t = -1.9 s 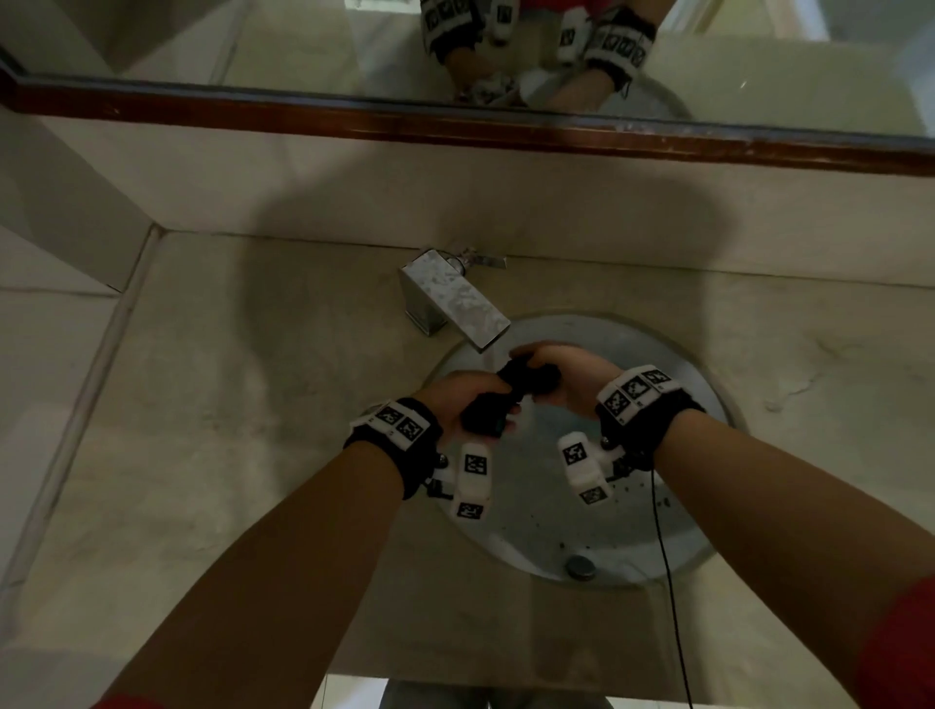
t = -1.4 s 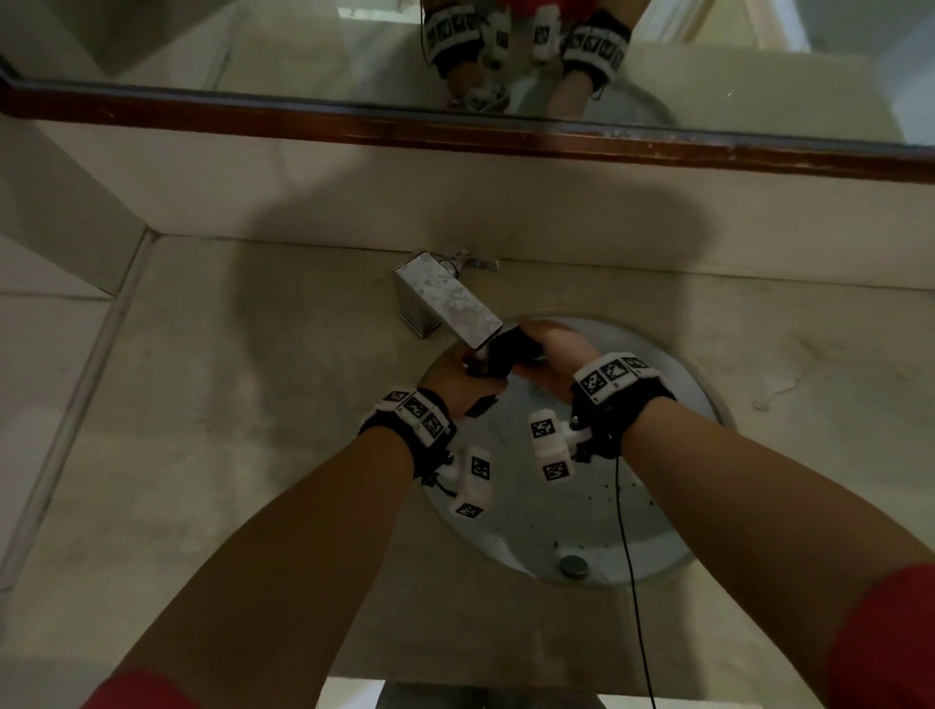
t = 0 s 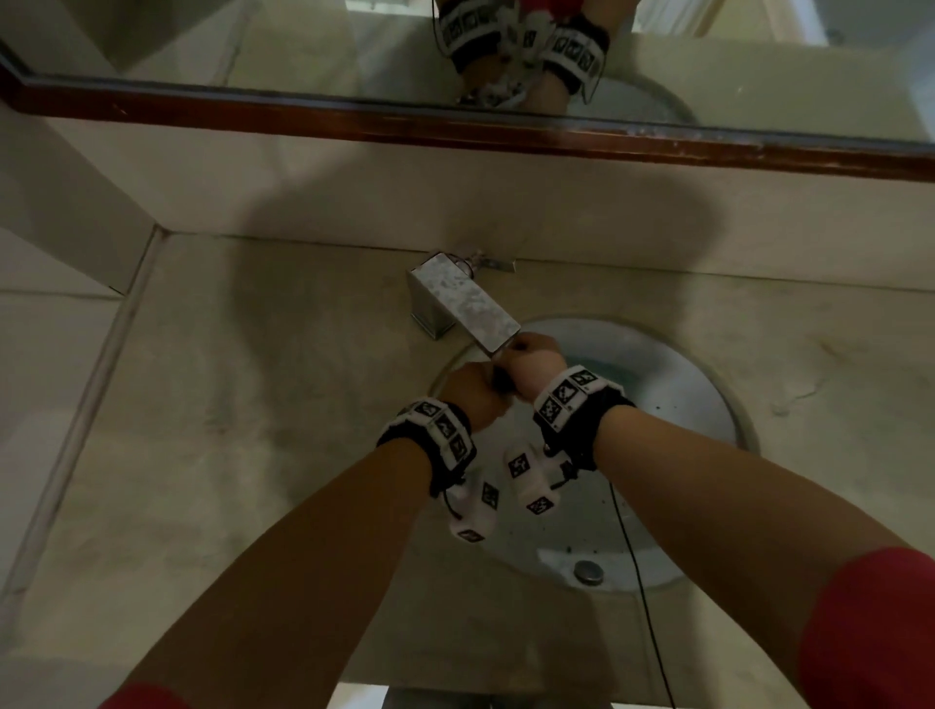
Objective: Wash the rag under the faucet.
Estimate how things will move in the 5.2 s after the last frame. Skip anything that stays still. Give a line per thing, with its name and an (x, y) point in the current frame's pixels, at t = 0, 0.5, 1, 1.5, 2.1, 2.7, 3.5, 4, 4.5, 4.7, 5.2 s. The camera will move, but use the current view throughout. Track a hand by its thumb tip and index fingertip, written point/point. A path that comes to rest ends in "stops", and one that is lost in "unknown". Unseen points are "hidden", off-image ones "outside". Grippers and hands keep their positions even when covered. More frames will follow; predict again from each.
dark rag: (501, 380) (522, 402) (527, 377) (499, 379) (507, 385) (506, 399) (511, 361) (564, 377) (697, 365) (686, 365) (680, 419)
left hand: (503, 394)/(502, 401) (549, 413)/(544, 412) (514, 386)/(508, 381) (498, 400)/(490, 401) (469, 378)/(491, 342) (524, 408)/(527, 409) (516, 378)/(500, 372) (554, 398)/(536, 370) (665, 351)/(700, 320) (658, 365)/(660, 378) (706, 449)/(711, 446)
right hand: (489, 362)/(496, 366) (512, 371)/(523, 372) (538, 357)/(531, 358) (522, 373)/(509, 350) (489, 349)/(480, 384) (501, 366)/(509, 372) (504, 272)/(502, 256) (587, 332)/(573, 378) (673, 322)/(677, 348) (680, 333)/(679, 343) (659, 356)/(708, 382)

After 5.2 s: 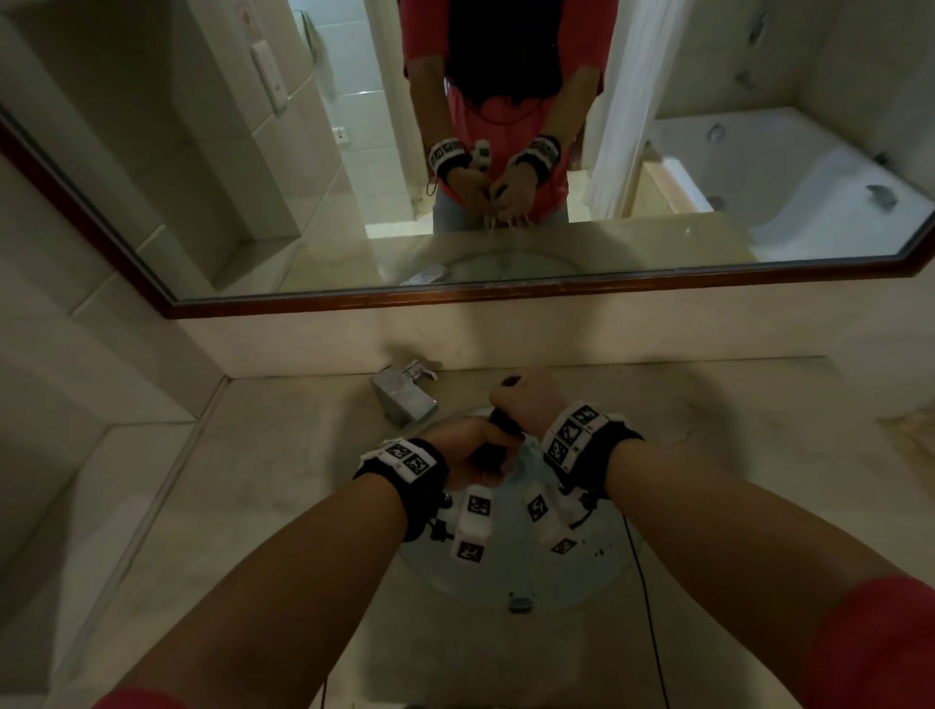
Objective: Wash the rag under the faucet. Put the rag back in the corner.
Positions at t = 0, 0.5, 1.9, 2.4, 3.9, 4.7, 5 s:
dark rag: (501, 431) (502, 416) (500, 450) (507, 449) outside (3, 520) (34, 492)
left hand: (517, 447)/(517, 443) (491, 422)/(477, 420) (520, 456)/(514, 453) (512, 431)/(526, 446) outside outside/(9, 490) outside
right hand: (491, 399)/(509, 406) (525, 384)/(508, 423) (490, 431)/(502, 424) (491, 408)/(503, 419) outside outside (57, 426)/(49, 436)

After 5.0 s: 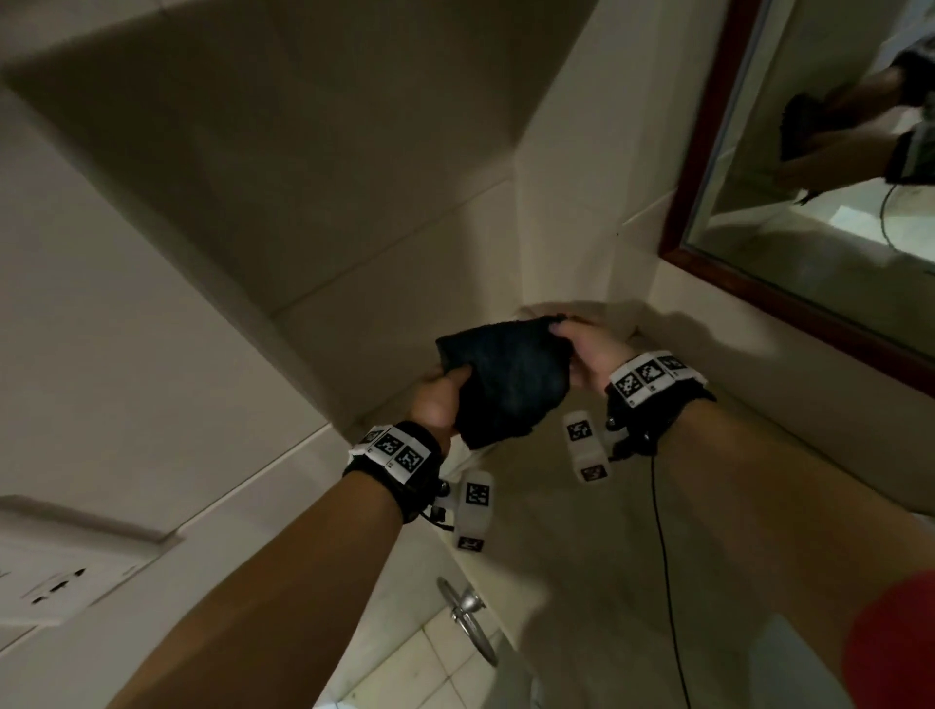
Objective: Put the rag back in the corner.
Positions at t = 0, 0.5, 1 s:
dark rag: (505, 379) (477, 400) (447, 418)
left hand: (472, 367)/(478, 363) (449, 391)/(446, 378) (426, 436)/(405, 419)
right hand: (549, 330)/(536, 333) (496, 387)/(498, 353) (478, 391)/(465, 375)

